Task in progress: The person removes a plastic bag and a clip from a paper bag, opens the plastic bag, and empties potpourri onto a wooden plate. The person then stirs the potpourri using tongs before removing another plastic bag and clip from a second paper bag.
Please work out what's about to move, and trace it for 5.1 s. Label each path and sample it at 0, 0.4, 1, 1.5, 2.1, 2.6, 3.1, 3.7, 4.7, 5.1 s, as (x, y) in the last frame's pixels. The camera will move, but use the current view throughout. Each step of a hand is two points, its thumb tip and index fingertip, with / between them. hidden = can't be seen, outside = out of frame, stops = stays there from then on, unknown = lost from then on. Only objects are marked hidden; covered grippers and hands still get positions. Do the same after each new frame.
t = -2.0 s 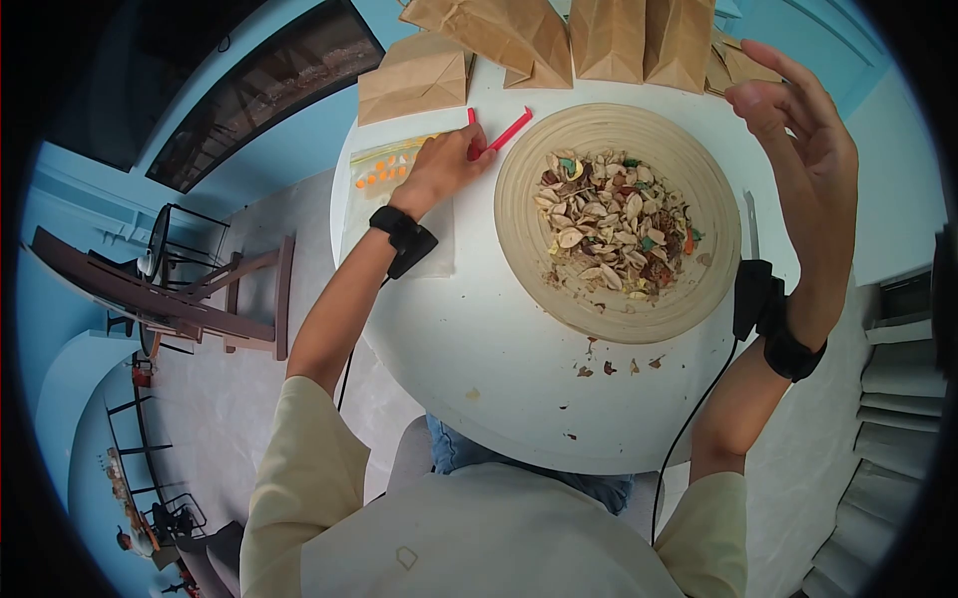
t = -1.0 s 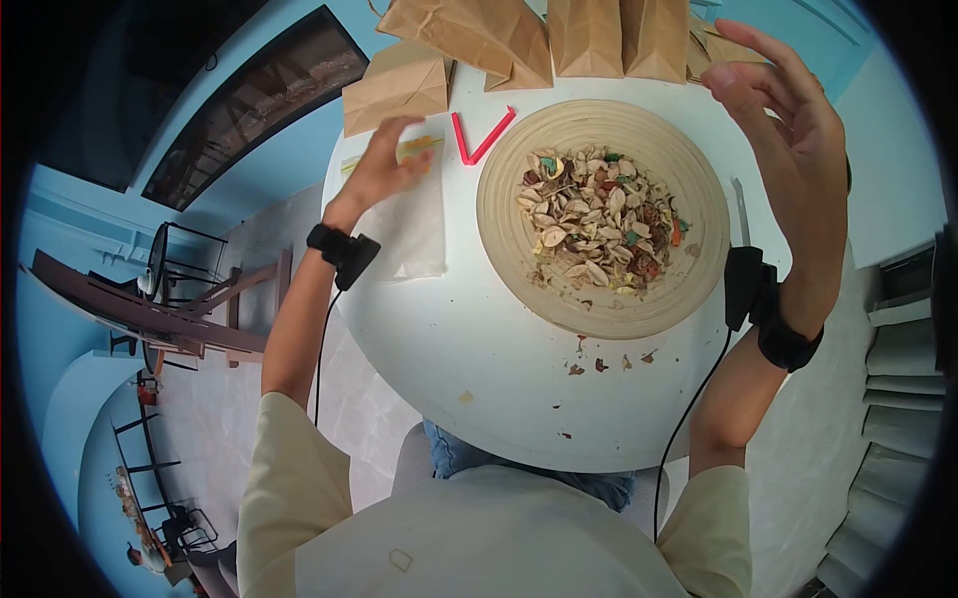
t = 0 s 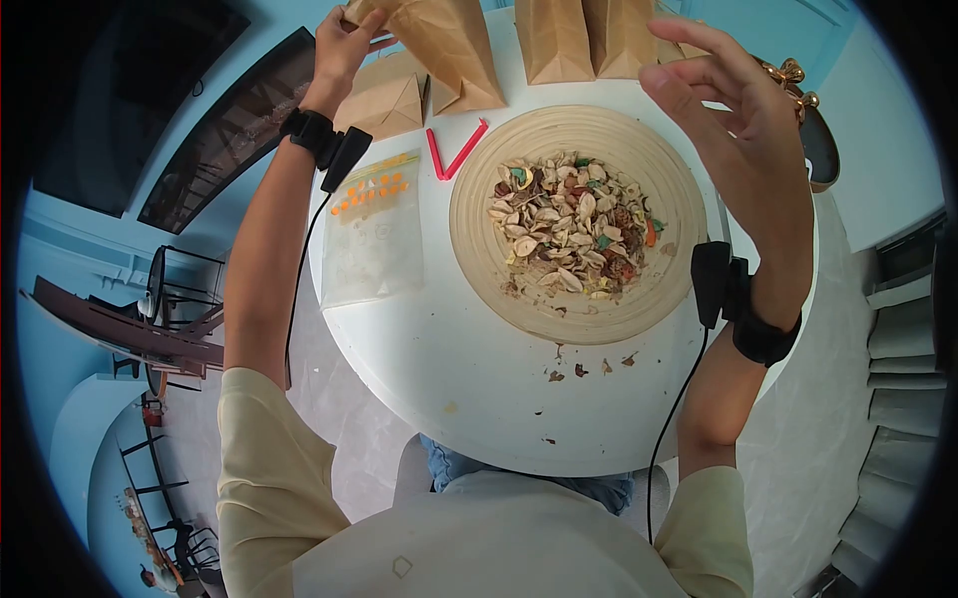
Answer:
brown paper bag with orange stickers: (446, 48) (417, 75) (217, 250) (289, 307) (346, 311) (377, 274) (382, 296) (298, 226) (337, 113) (359, 104)
clear zip bag with large orange dots: hidden hidden hidden hidden hidden hidden hidden (410, 154) (421, 324) (402, 340)
left hand: (380, 13)/(380, 10) (295, 11)/(310, 0) (197, 192)/(187, 209) (318, 301)/(290, 313) (281, 308)/(282, 252) (309, 264)/(333, 270) (292, 270)/(316, 252) (239, 253)/(261, 235) (261, 56)/(246, 47) (293, 23)/(280, 16)
right hand: (646, 77)/(647, 32) (630, 89)/(632, 36) (555, 128)/(543, 67) (405, 279)/(404, 246) (466, 293)/(435, 244) (472, 283)/(458, 264) (454, 303)/(436, 256) (459, 151)/(439, 117) (443, 309)/(418, 310) (426, 332)/(398, 339)

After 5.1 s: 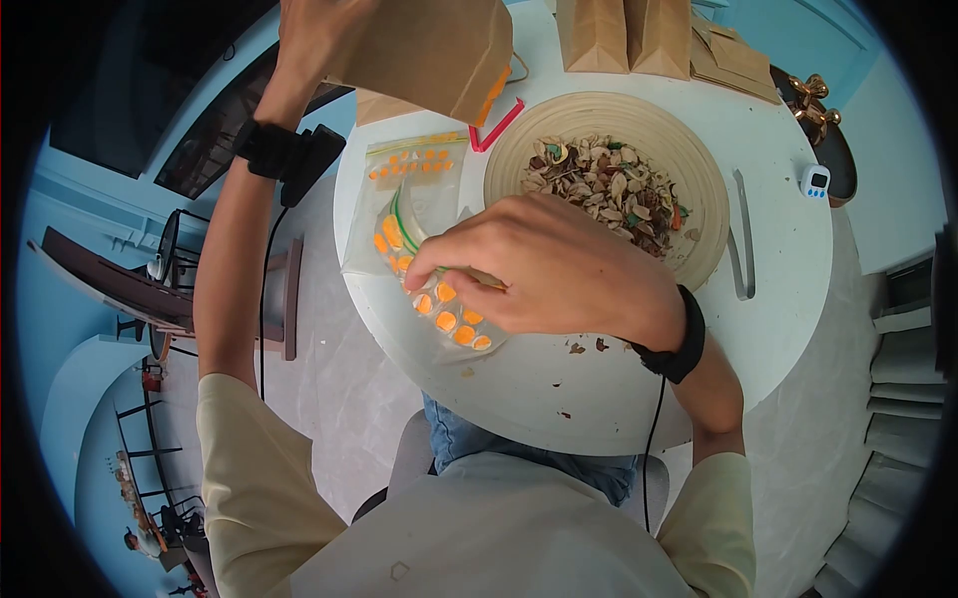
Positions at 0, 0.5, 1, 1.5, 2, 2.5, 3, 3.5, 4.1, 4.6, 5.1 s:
brown paper bag with orange stickers: (422, 54) (428, 55) (370, 74) (324, 94) (335, 161) (369, 143) (455, 150) (486, 142) (347, 113) (387, 116) (425, 105)
clear zip bag with large orange dots: (439, 284) (467, 277) (481, 272) (495, 270) (481, 274) (484, 282) stops
green bag clip: hidden hidden hidden hidden hidden hidden hidden hidden (520, 96) (545, 101) (555, 116)
right hand: (467, 273)/(436, 279) (491, 259)/(470, 259) (504, 241)/(489, 230) (519, 257)/(543, 218) (498, 268)/(511, 224) (479, 231)/(496, 222) (523, 218)/(513, 179) (563, 203)/(551, 156) (544, 112)/(561, 115) (564, 116)/(558, 75) (493, 167)/(507, 119)

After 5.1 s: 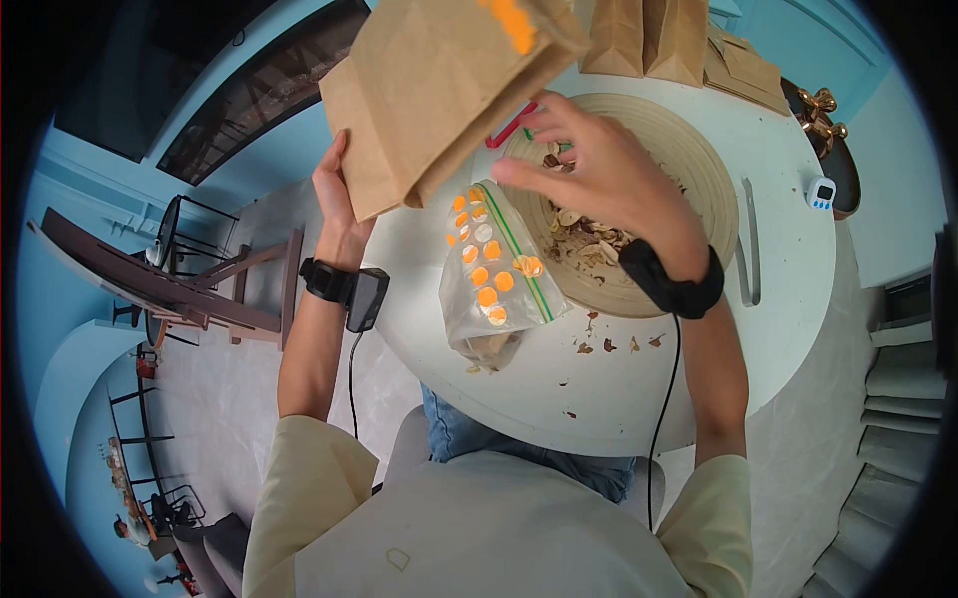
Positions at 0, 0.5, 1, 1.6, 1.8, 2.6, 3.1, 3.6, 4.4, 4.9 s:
brown paper bag with orange stickers: (442, 97) (497, 81) (452, 82) (469, 69) (423, 60) (420, 64) (435, 72) (437, 65) (436, 62) (441, 55)
green bag clip: (528, 133) (528, 133) (528, 133) (528, 133) (528, 133) (528, 133) (528, 133) (528, 133) (528, 133) (587, 91)
left hand: (341, 133)/(368, 123) (375, 101)/(347, 69) (347, 119)/(370, 84) (372, 78)/(388, 67) (342, 65)/(349, 54) (378, 60)/(372, 62) (396, 75)/(377, 79) (407, 56)/(383, 47) (466, 91)/(444, 58) (566, 145)/(565, 130)
right hand: (514, 161)/(528, 115) (529, 117)/(541, 127) (531, 100)/(546, 107) (533, 109)/(556, 91) (543, 99)/(564, 54) (602, 83)/(600, 63) (601, 146)/(602, 132) (600, 152)/(605, 137) (597, 153)/(602, 134) (618, 123)/(623, 112)

